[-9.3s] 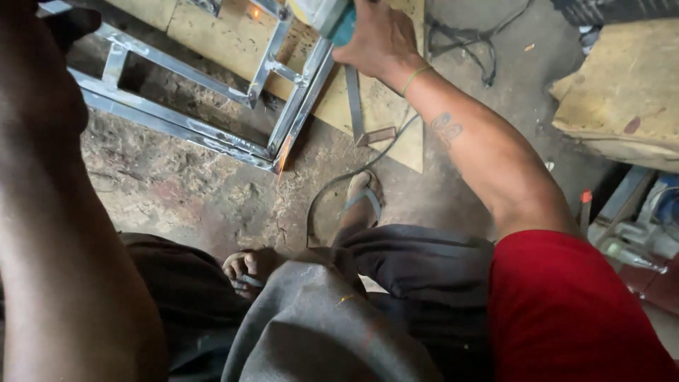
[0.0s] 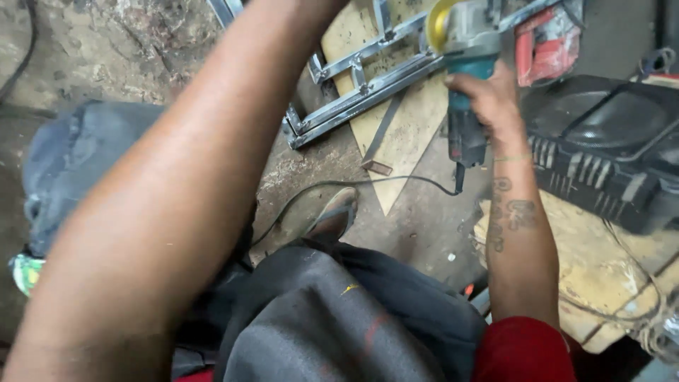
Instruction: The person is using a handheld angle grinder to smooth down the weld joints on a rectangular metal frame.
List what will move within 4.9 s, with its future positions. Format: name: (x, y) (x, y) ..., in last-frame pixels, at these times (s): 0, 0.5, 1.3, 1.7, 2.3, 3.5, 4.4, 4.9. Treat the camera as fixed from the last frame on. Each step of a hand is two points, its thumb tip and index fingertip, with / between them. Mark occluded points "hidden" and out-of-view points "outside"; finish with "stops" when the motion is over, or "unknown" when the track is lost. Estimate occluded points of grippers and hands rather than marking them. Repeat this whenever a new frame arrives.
teal angle grinder with yellow disc: (467, 76) (601, 143) (583, 64) (459, 37) (473, 55) outside outside outside
right hand: (454, 83)/(461, 67) (642, 116)/(602, 104) (653, 58)/(604, 17) (537, 20)/outside (485, 52)/(477, 45) outside outside outside

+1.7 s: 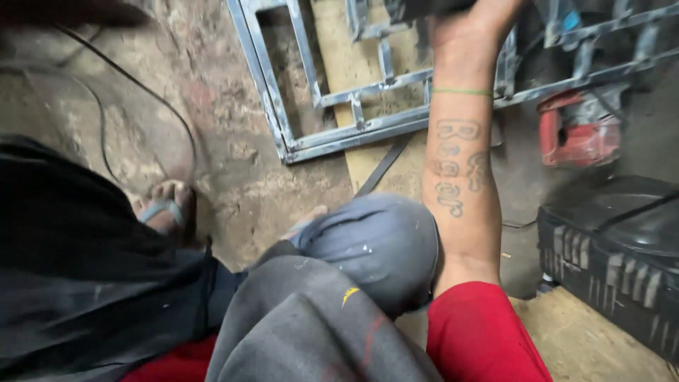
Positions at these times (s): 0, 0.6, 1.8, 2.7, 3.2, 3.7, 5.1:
teal angle grinder with yellow disc: (440, 5) (461, 30) outside outside outside outside outside
left hand: (160, 72)/(158, 42) (317, 123)/(308, 107) (460, 26)/(460, 22) outside outside outside outside
right hand: outside (469, 20)/(468, 25) outside outside outside outside outside

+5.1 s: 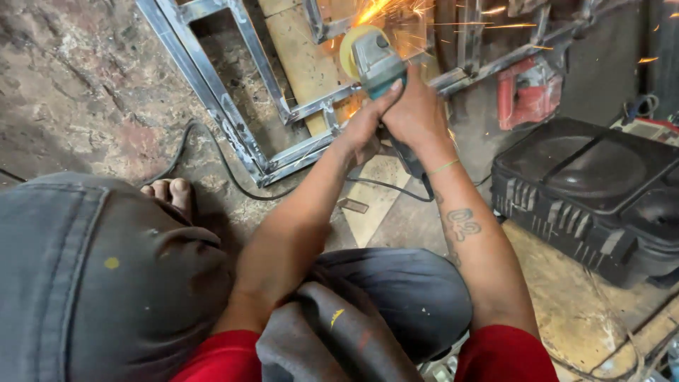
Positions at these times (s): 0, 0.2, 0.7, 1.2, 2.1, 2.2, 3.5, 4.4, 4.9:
teal angle grinder with yellow disc: (388, 93) (387, 91) (377, 115) (355, 111) (357, 102) (378, 97) (392, 95) stops
left hand: (395, 87)/(410, 101) (394, 84)/(409, 97) (369, 99)/(392, 110) (360, 88)/(369, 90) (363, 73)/(379, 85) (391, 74)/(399, 87) (419, 84)/(401, 87) (418, 80)/(398, 88) (414, 81)/(395, 95)
right hand: (377, 98)/(402, 82) (385, 95)/(400, 80) (365, 141)/(387, 103) (352, 147)/(363, 98) (352, 140)/(375, 89) (366, 141)/(397, 86) (380, 121)/(403, 92) (384, 124)/(406, 93) (385, 127)/(405, 95)

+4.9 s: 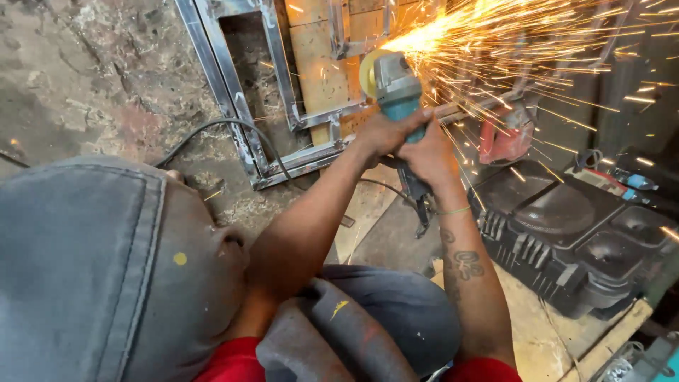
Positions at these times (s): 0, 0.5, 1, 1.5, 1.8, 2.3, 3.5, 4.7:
left hand: (428, 110)/(403, 119) (430, 112)/(404, 120) (438, 106)/(410, 104) (433, 110)/(411, 103) (434, 112)/(421, 111) (434, 112)/(422, 113) (421, 112)/(409, 110) (420, 105)/(411, 106)
right hand: (397, 149)/(415, 121) (396, 150)/(414, 121) (396, 148)/(417, 116) (398, 140)/(419, 118) (404, 140)/(423, 121) (403, 141)/(422, 119) (393, 139)/(413, 116) (393, 130)/(414, 106)

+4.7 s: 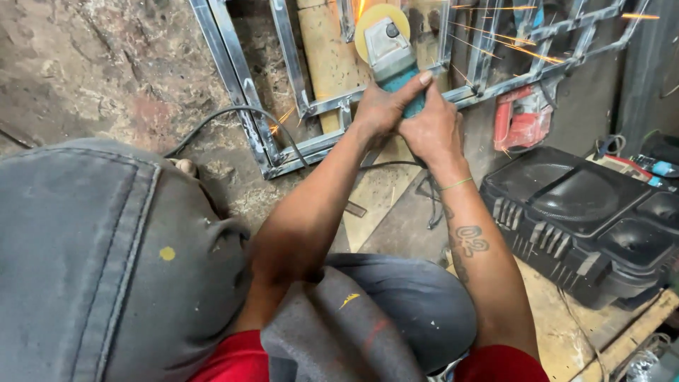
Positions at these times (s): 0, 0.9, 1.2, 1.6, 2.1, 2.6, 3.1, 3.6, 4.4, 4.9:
left hand: (425, 82)/(416, 85) (423, 81)/(411, 84) (422, 80)/(410, 90) (437, 80)/(399, 83) (435, 82)/(400, 82) (436, 83)/(398, 83) (439, 90)/(402, 86) (438, 86)/(402, 85) (435, 82)/(394, 86) (434, 77)/(394, 88)

